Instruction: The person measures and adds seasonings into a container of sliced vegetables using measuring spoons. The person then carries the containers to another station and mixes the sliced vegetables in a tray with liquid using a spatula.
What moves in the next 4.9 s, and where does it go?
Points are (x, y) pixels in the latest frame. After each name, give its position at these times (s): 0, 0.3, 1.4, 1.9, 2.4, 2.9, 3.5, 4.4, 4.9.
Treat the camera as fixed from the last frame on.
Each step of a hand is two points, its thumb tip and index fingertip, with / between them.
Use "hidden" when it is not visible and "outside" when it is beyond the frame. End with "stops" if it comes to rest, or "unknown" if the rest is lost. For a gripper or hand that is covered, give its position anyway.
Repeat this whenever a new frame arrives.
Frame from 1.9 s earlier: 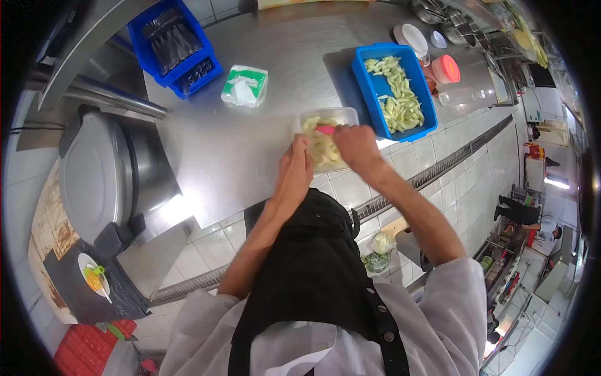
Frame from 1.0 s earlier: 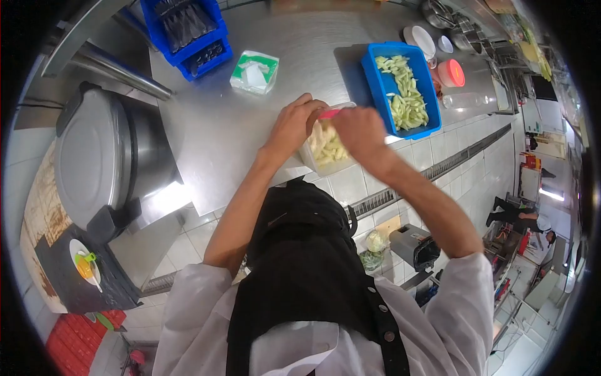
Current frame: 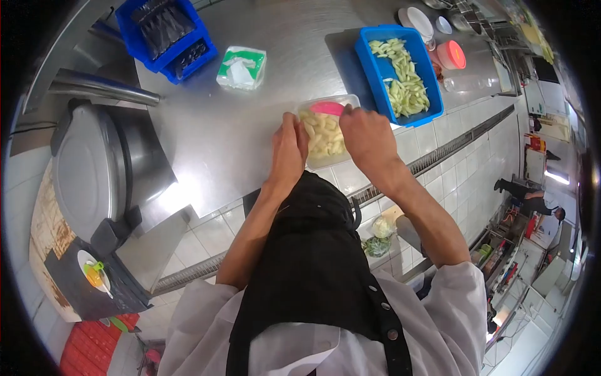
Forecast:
pink plastic spatula spoon: (335, 110) (334, 107) (336, 135) (322, 120) (332, 119) (325, 105) (348, 122) (348, 125) (321, 120)
left hand: (302, 125)/(298, 128) (303, 120)/(297, 122) (308, 125)/(300, 127) (306, 122)/(301, 123) (314, 94)/(308, 93) (302, 101)/(303, 90) (310, 109)/(310, 104) (319, 101)/(318, 99) (311, 113)/(312, 108)
right hand: (342, 131)/(343, 135) (351, 116)/(352, 119) (354, 139)/(354, 142) (336, 130)/(336, 129) (344, 129)/(344, 129) (337, 122)/(338, 122) (353, 141)/(353, 139) (356, 131)/(355, 132) (344, 128)/(346, 129)

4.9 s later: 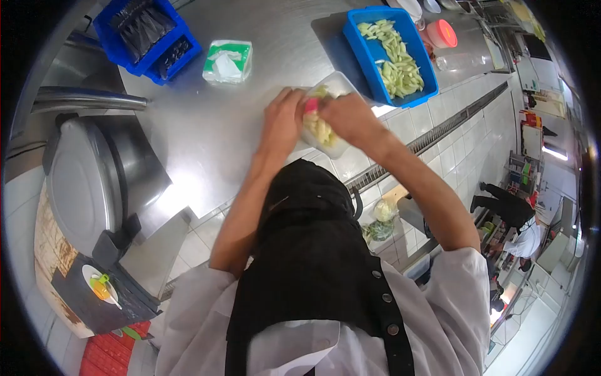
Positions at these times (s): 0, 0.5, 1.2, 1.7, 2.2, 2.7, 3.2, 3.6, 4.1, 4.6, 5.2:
clear square plastic container: (328, 115) (323, 116) (333, 116) (330, 122) (333, 115) (339, 110) (330, 110) (333, 112) (335, 111) (343, 104) (336, 104)
pink plastic spatula spoon: (315, 106) (321, 104) (324, 103) (329, 112) (346, 109) (354, 104) (362, 100) (342, 108) (353, 86) (337, 91) (352, 81)
left hand: (304, 100)/(304, 95) (293, 95)/(290, 92) (322, 84)/(315, 86) (325, 83)/(317, 84) (320, 85)/(313, 86) (315, 88)/(309, 93) (307, 111)/(300, 114) (324, 127)/(318, 132) (331, 129)/(325, 134) (332, 125)/(325, 132) (325, 119)/(319, 125)
right hand: (339, 113)/(341, 114) (337, 106)/(338, 107) (341, 113)/(342, 113) (345, 113)/(346, 114) (359, 116)/(360, 116) (367, 120)/(368, 122) (370, 117)/(371, 117) (351, 119)/(352, 119) (357, 111)/(356, 107) (341, 108)/(343, 107) (353, 106)/(353, 104)

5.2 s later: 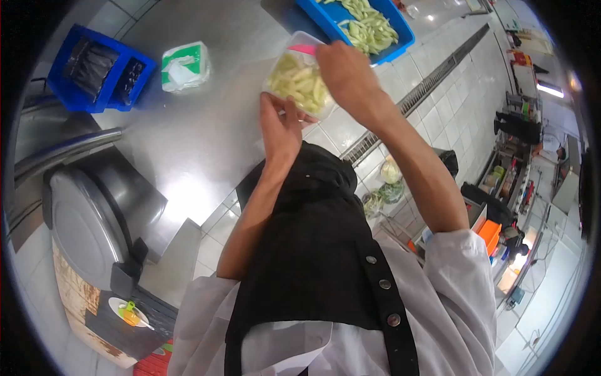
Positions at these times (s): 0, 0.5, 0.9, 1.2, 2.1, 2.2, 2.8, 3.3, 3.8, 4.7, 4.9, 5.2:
clear square plastic container: (300, 78) (299, 79) (293, 78) (286, 75) (291, 71) (292, 68) (293, 64) (307, 64) (306, 60) (298, 53) (305, 48) (300, 64)
pink plastic spatula spoon: (310, 50) (311, 54) (312, 66) (308, 90) (310, 79) (301, 87) (324, 54) (327, 49) (337, 74) (323, 36) (301, 52) (316, 47)
left hand: (293, 97)/(288, 105) (292, 98)/(288, 104) (292, 94)/(288, 101) (292, 95)/(288, 104) (305, 100)/(301, 107) (306, 101)/(304, 107) (284, 49)/(272, 54) (288, 76)/(290, 90) (302, 93)/(309, 102) (292, 78)/(287, 85) (296, 78)/(291, 86) (300, 95)/(294, 103)
right hand: (318, 76)/(318, 73) (313, 71)/(313, 71) (324, 59)/(326, 58) (328, 90)/(330, 88) (330, 81)/(331, 79) (319, 96)/(322, 93) (339, 76)/(337, 70) (335, 70)/(337, 69) (350, 79)/(352, 79) (337, 50)/(338, 49) (316, 63)/(318, 61) (326, 59)/(330, 59)

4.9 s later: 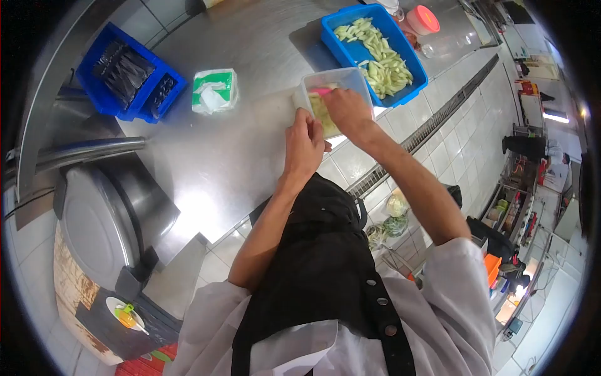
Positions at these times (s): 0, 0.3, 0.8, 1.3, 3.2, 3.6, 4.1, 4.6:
clear square plastic container: (335, 101) (330, 114) (338, 111) (337, 115) (398, 349) stops
pink plastic spatula spoon: (324, 92) (338, 89) (350, 108) (349, 103) (403, 356) hidden hidden hidden
left hand: (320, 119)/(315, 126) (322, 135)/(316, 141) (326, 135)/(322, 143) (344, 153)/(319, 102) (402, 340)/(417, 339) (350, 347)/(353, 346) outside outside
right hand: (338, 104)/(339, 102) (348, 102)/(350, 102) (352, 126)/(350, 126) (343, 120)/(341, 120) (302, 354)/(298, 346) outside/(279, 372) (215, 371)/(214, 370) (236, 372)/(234, 371)

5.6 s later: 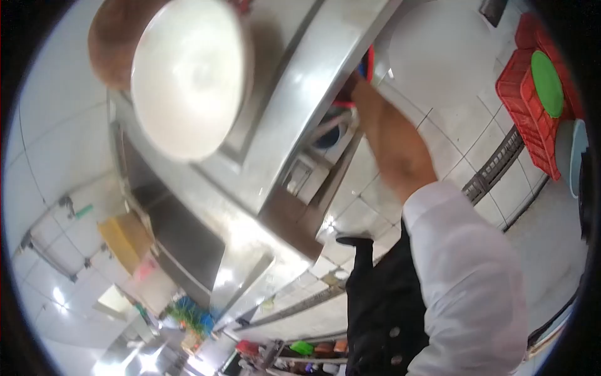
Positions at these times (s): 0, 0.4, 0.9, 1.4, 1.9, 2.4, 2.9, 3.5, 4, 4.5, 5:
clear square plastic container: (200, 322) (200, 322) (200, 322) (200, 322) (200, 322) (196, 322) (188, 336) (191, 330) (186, 334) stops
pink plastic spatula spoon: hidden hidden (192, 326) (192, 326) (192, 326) (192, 325) (186, 332) (191, 326) (188, 331) (183, 333) (180, 338)
blue rectangular plastic tray: (362, 68) (422, 130) outside (185, 361) (199, 344) (202, 324) stops
left hand: (296, 333)/(297, 331) (328, 349)/(329, 347) (263, 342)/(265, 340) (231, 348)/(233, 345) (210, 336)/(207, 335) (202, 330)/(191, 324) (193, 341)/(180, 338) (197, 335)/(182, 329) (192, 338)/(177, 333) stops
right hand: (330, 49)/(336, 51) (474, 143)/(487, 138) outside (178, 350)/(173, 344) (184, 330)/(181, 327) (188, 310)/(184, 308) (185, 330)/(183, 329) (191, 324)/(190, 322) (192, 331)/(191, 329) (186, 332)/(185, 330) (185, 337)/(183, 335)

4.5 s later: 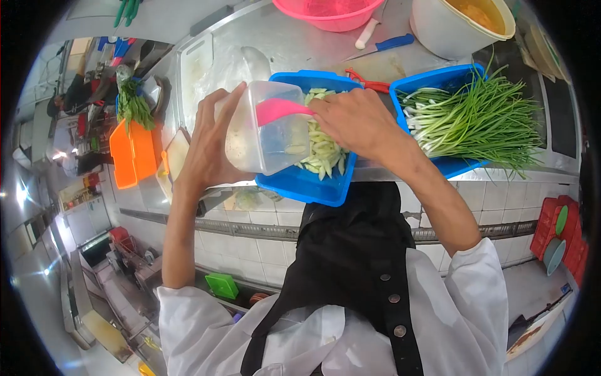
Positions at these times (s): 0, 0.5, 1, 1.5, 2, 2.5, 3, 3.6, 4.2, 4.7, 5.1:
clear square plastic container: (267, 127) (253, 140) (260, 136) (236, 134) (236, 135) (243, 142) (213, 144) (236, 135) (228, 140) (223, 138) (223, 138)
pink plastic spatula spoon: (291, 109) (241, 118) (278, 139) (294, 139) (228, 116) (267, 147) (304, 117) (273, 146) (316, 115) (306, 119) (321, 113)
blue rectangular plastic tray: (311, 141) (311, 141) (311, 141) (311, 141) (311, 141) (311, 141) (311, 141) (311, 141) (311, 141) (311, 141) (304, 129)
left hand: (256, 168)/(247, 85) (250, 174)/(228, 107) (254, 166)/(250, 107) (234, 166)/(214, 106) (245, 170)/(191, 120) (242, 172)/(224, 123) (227, 166)/(171, 149) (228, 160)/(204, 119) (235, 164)/(197, 147) (247, 185)/(238, 179) (267, 174)/(274, 174)
right hand: (328, 117)/(322, 110) (265, 130)/(260, 120) (311, 143)/(291, 137) (333, 143)/(313, 129) (260, 143)/(261, 139) (295, 150)/(290, 150) (325, 121)/(322, 113) (288, 160)/(281, 143) (326, 131)/(332, 122) (316, 131)/(323, 129) (327, 130)/(333, 131)

